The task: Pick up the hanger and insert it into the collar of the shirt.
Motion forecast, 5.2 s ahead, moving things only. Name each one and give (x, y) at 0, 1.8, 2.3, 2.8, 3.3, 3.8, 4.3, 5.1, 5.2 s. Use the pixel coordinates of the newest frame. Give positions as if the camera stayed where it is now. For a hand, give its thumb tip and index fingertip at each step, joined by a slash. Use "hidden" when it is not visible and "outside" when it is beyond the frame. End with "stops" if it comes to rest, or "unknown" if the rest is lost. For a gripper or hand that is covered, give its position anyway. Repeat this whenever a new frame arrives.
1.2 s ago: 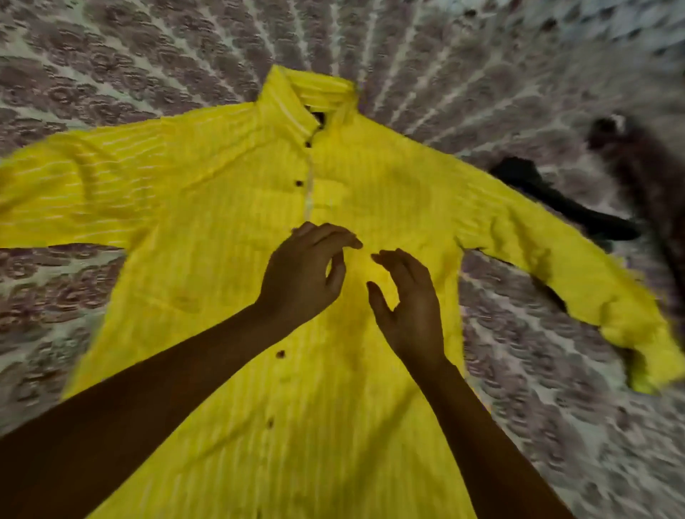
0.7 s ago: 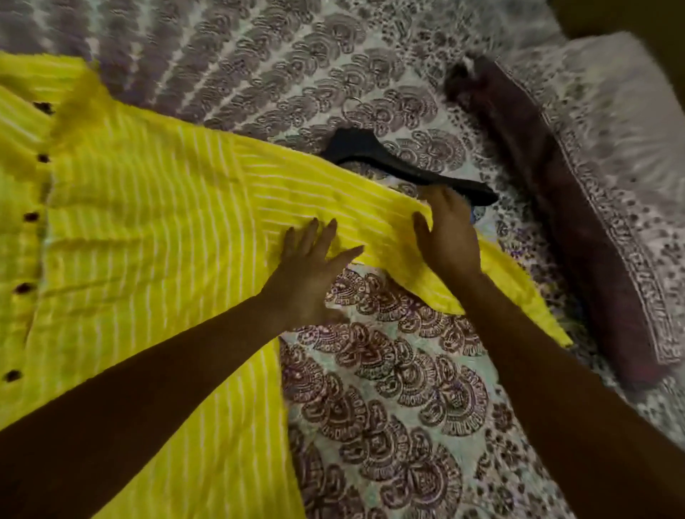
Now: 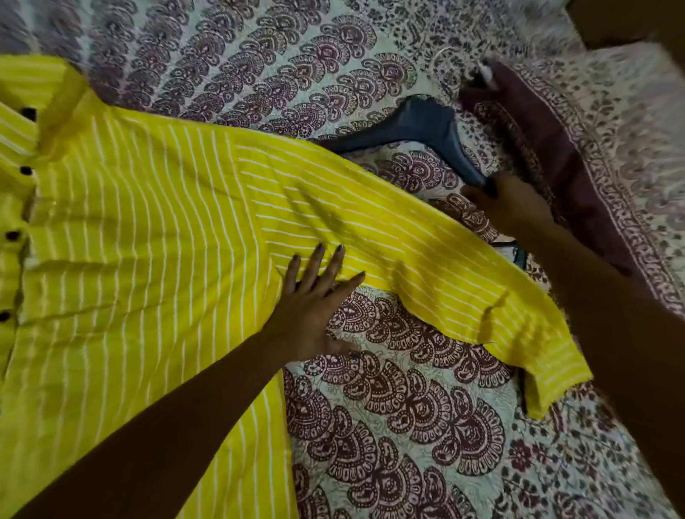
yellow striped button-up shirt: (80, 310) (1, 375) outside (49, 359) (11, 357) outside (1, 354) outside outside
black plastic clothes hanger: (423, 128) (122, 131) outside (73, 125) (13, 117) outside outside (14, 101) (5, 94)
left hand: (360, 350)/(363, 270) outside outside outside (71, 214)/(88, 185) (25, 157)/(39, 131) (16, 152)/(28, 121) (86, 181)/(102, 173) (83, 183)/(100, 176)
right hand: (462, 188)/(482, 195) (166, 173)/(232, 195) (25, 109)/(87, 119) (63, 97)/(63, 95) (54, 80)/(85, 84) (150, 159)/(141, 178) (96, 146)/(91, 158) (45, 91)/(23, 98) (36, 124)/(21, 139)

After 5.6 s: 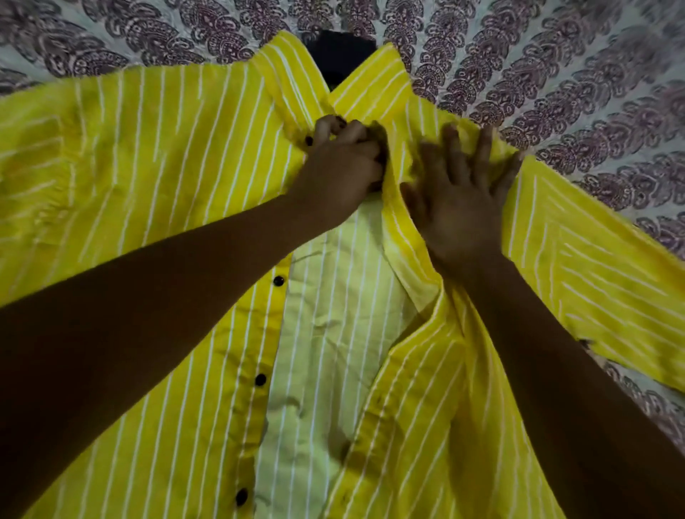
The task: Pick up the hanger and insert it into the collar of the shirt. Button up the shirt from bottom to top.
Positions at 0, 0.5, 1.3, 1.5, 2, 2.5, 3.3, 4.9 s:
yellow striped button-up shirt: (310, 364) (311, 366) (301, 373) (294, 381) (288, 403) (264, 421) outside outside
black plastic clothes hanger: (338, 64) (338, 50) (338, 50) (338, 50) (338, 50) (338, 50) hidden hidden
left hand: (369, 179)/(363, 185) (336, 176)/(325, 137) (363, 117)/(338, 114) (342, 99)/(337, 88) (305, 384)/(324, 360) (269, 464)/(273, 425) outside outside
right hand: (404, 183)/(422, 140) (351, 201)/(377, 142) (305, 215)/(348, 139) (318, 220)/(360, 171) (346, 486)/(368, 435) outside outside outside

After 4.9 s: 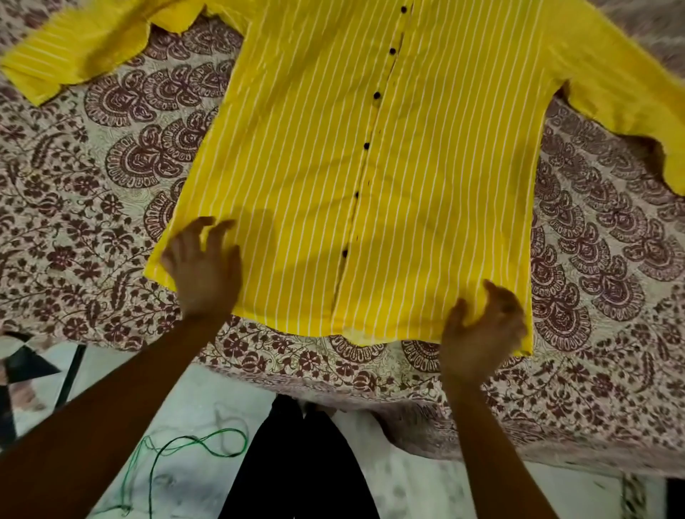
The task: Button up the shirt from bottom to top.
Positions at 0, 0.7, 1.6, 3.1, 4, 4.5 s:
yellow striped button-up shirt: (375, 118) (370, 128) (370, 150) (370, 144) stops
left hand: (229, 245)/(218, 221) (330, 314)/(332, 287) (341, 322)/(338, 318) (347, 257)/(350, 250) (346, 257)/(348, 250) (354, 244)/(352, 252)
right hand: (463, 295)/(482, 282) (352, 339)/(352, 330) (361, 339)/(353, 329) (363, 258)/(361, 253) (361, 264)/(360, 258) (362, 255)/(355, 252)

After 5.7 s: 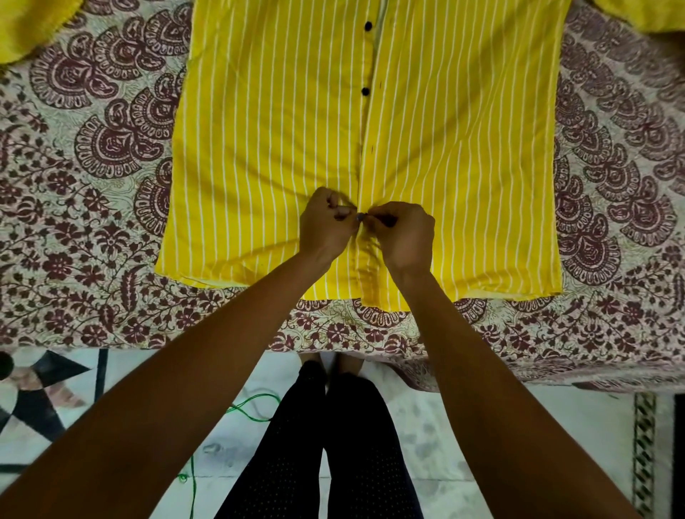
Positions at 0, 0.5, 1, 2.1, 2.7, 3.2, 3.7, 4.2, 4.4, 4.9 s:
left hand: (353, 218)/(338, 208) (373, 224)/(346, 206) (360, 224)/(343, 211) (366, 219)/(373, 209) (361, 217)/(365, 210) (362, 221)/(365, 215) (363, 209)/(347, 204) (363, 214)/(349, 207) (339, 243)/(320, 228) (296, 292)/(295, 288)
right hand: (367, 217)/(367, 214) (372, 222)/(392, 204) (370, 220)/(387, 209) (379, 221)/(398, 212) (378, 223)/(399, 213) (372, 218)/(407, 209) (363, 220)/(391, 207) (370, 211)/(393, 211) (440, 205)/(449, 208) (566, 272)/(571, 266)

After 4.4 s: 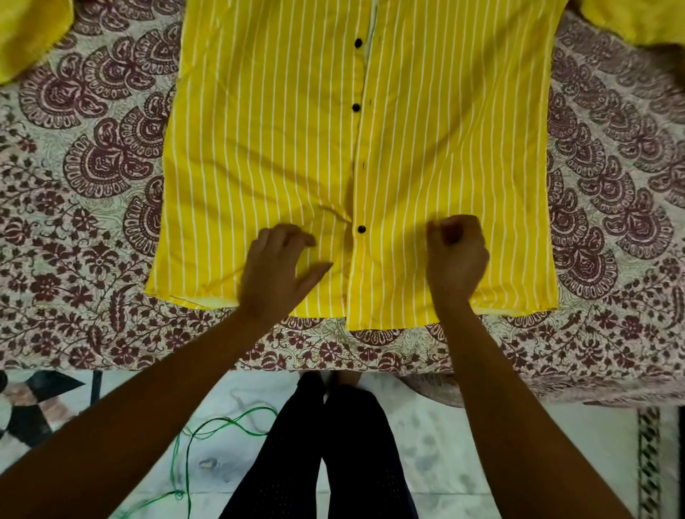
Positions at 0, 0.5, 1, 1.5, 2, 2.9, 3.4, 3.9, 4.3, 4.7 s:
yellow striped button-up shirt: (361, 98) (361, 101) (362, 104) (356, 98) (355, 86) (361, 78) stops
left hand: (331, 260)/(311, 245) (287, 312)/(286, 306) (182, 255)/(144, 239) (256, 267)/(250, 221) (314, 249)/(324, 234) (363, 167)/(358, 163) (362, 168)/(364, 164) (357, 168)/(359, 162) (366, 153)/(355, 160) (360, 164)/(354, 166)
right hand: (433, 221)/(442, 224) (562, 287)/(567, 280) (361, 330)/(368, 298) (367, 318)/(361, 312) (369, 185)/(372, 183) (376, 172)/(376, 165) (373, 168)/(363, 172) (377, 171)/(370, 170) (363, 170)/(364, 170) (369, 172)/(366, 170)

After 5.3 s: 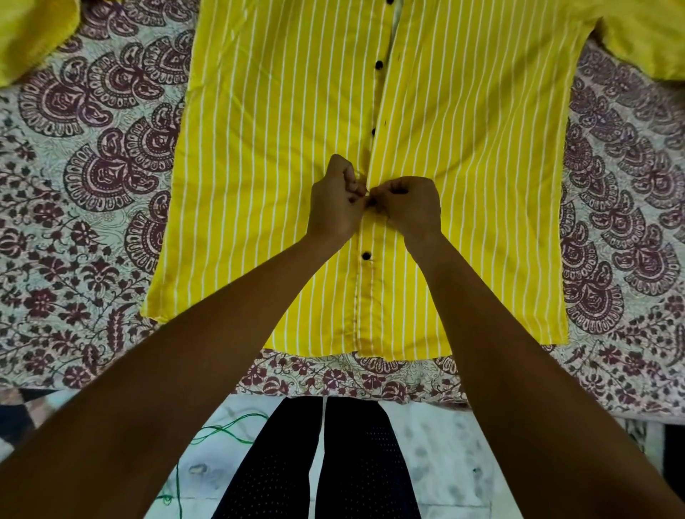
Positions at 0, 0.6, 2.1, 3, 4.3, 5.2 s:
yellow striped button-up shirt: (378, 107) (378, 106) (386, 71) stops
left hand: (361, 199)/(354, 182) (373, 187)/(367, 184) (377, 131)/(379, 128) (371, 134)/(364, 119) (378, 121)/(364, 105) (383, 134)/(363, 114)
right hand: (373, 192)/(369, 197) (376, 193)/(400, 193) (390, 136)/(393, 128) (395, 142)/(389, 133) (382, 141)/(381, 137) (385, 126)/(384, 133)

